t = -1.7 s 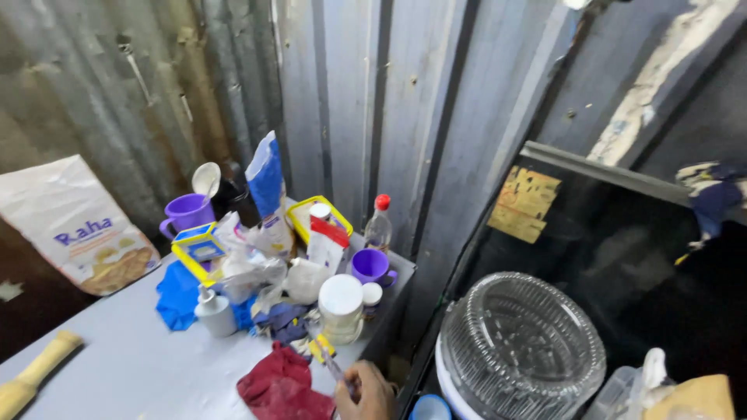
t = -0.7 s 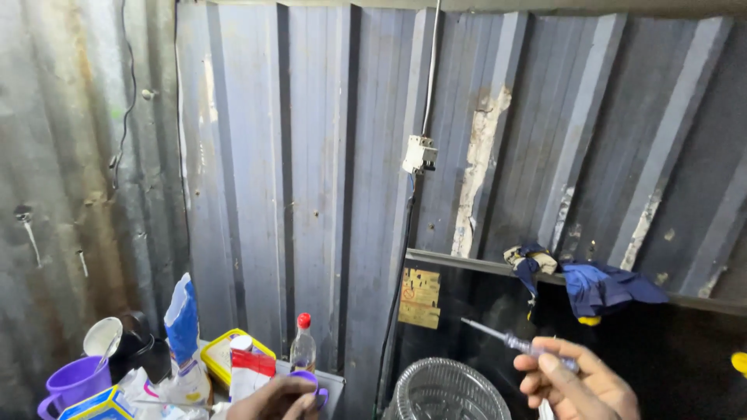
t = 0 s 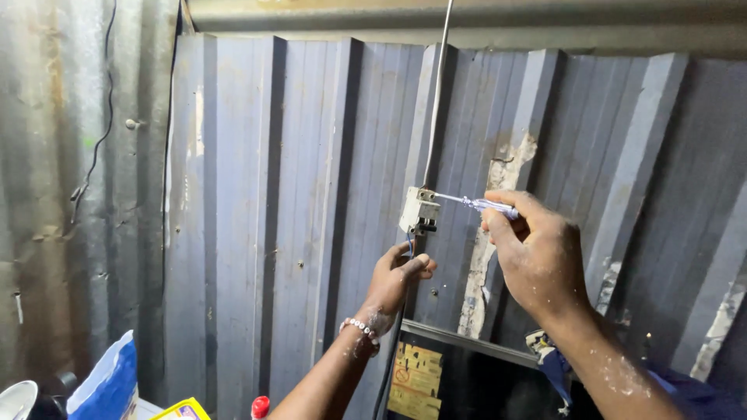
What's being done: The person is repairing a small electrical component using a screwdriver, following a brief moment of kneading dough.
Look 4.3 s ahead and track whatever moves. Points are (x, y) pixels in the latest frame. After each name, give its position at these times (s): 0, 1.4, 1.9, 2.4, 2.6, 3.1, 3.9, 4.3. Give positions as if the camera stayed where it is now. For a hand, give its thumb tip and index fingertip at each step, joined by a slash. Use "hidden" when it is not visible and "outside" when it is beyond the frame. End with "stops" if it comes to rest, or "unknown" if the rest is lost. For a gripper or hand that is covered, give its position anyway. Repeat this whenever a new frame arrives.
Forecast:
clear purple tester screwdriver: (479, 204) (467, 197) (463, 205) (459, 196) (456, 196) (459, 200) (469, 203) (458, 202)
left hand: (430, 257)/(419, 243) (394, 221)/(421, 232) (409, 212)/(423, 231) (407, 215)/(420, 233) (406, 214)/(423, 232) stops
right hand: (490, 212)/(487, 199) (467, 203)/(461, 189) (459, 201)/(467, 216) (470, 198)/(456, 194) (467, 206)/(455, 193) (447, 208)/(463, 192) (469, 208)/(459, 206) (466, 197)/(473, 217)

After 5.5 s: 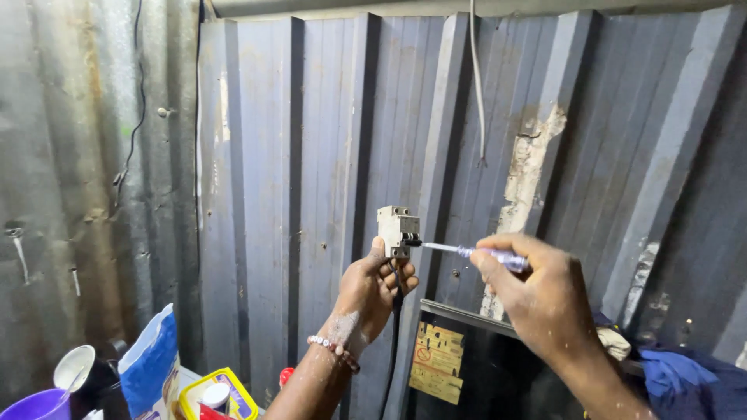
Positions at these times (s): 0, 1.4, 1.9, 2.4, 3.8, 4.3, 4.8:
clear purple tester screwdriver: (481, 254) outside outside outside outside outside outside
white circuit breaker: (397, 231) outside outside outside outside outside outside
black power cable: (393, 348) outside outside hidden hidden hidden hidden
left hand: (377, 238)/(403, 247) outside outside outside outside outside outside
right hand: (477, 256)/(476, 258) outside outside outside outside outside outside

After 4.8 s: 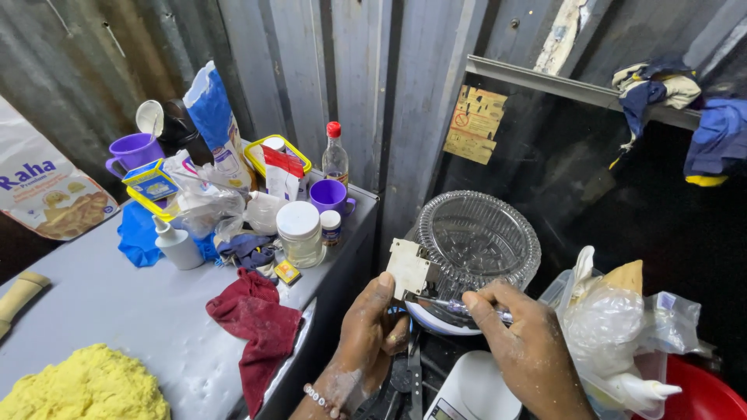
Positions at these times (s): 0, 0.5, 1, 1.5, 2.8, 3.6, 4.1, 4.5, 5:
clear purple tester screwdriver: (462, 308) (463, 310) (467, 304) hidden (444, 315) hidden hidden hidden hidden
white circuit breaker: (409, 268) (406, 268) (413, 266) (425, 259) (319, 325) (372, 355) (390, 363) (378, 376) (358, 374)
black power cable: hidden hidden hidden (426, 362) (405, 313) (420, 385) (412, 386) outside outside
left hand: (388, 274)/(406, 295) (386, 270)/(408, 296) (393, 271)/(422, 291) (406, 269)/(451, 289) (303, 338)/(314, 337) (363, 364)/(361, 368) (383, 369)/(380, 375) (370, 383)/(367, 389) (345, 378)/(346, 386)
right hand: (470, 298)/(473, 320) (466, 321)/(447, 309) (468, 311)/(461, 309) (444, 328)/(418, 324) (426, 329)/(413, 318) (454, 410)/(445, 405) outside/(424, 399) outside outside

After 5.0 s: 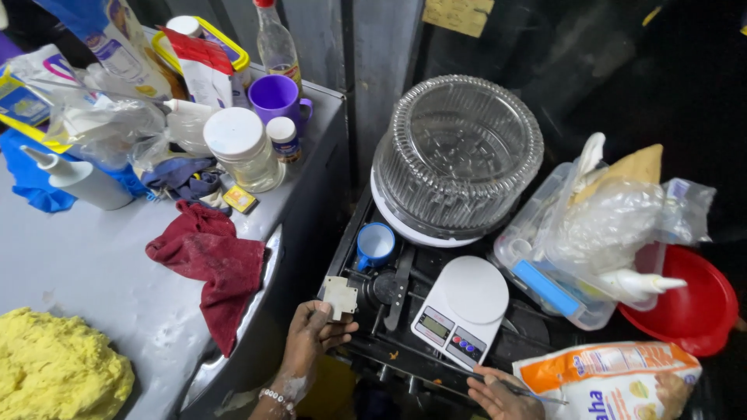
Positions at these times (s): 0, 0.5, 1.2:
white circuit breaker: (338, 296) (320, 339) outside
black power cable: (449, 371) (458, 392) (458, 392)
left hand: (325, 302)/(328, 309) (307, 349)/(313, 351) outside
right hand: (491, 370)/(478, 371) outside outside

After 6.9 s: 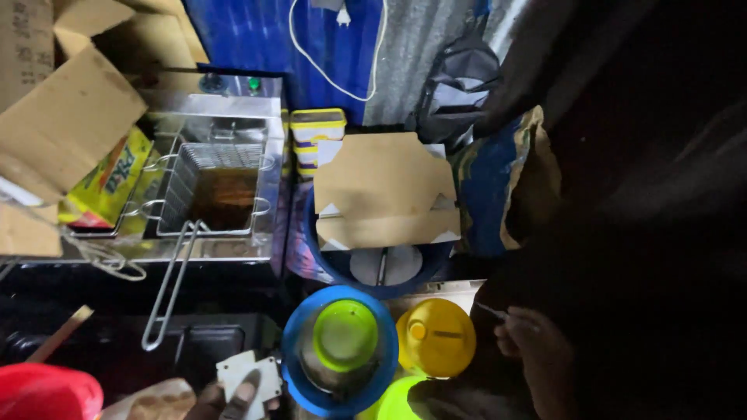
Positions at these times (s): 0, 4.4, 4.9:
white circuit breaker: (249, 381) (230, 101) (283, 148)
left hand: (247, 382)/(268, 377) (256, 102)/(239, 92) unknown

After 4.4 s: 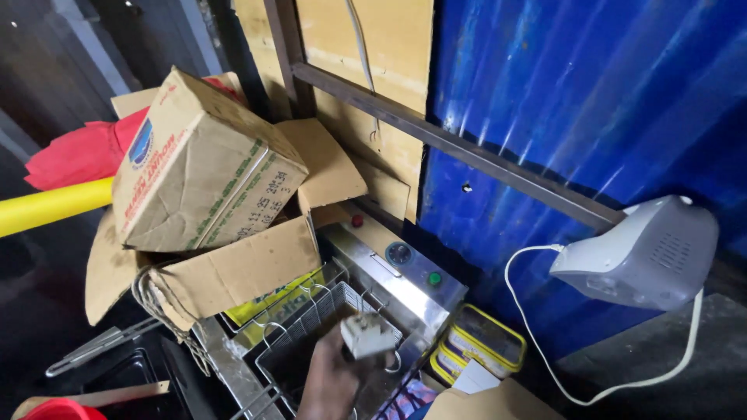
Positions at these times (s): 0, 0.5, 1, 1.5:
white circuit breaker: (369, 336) (399, 401) outside outside

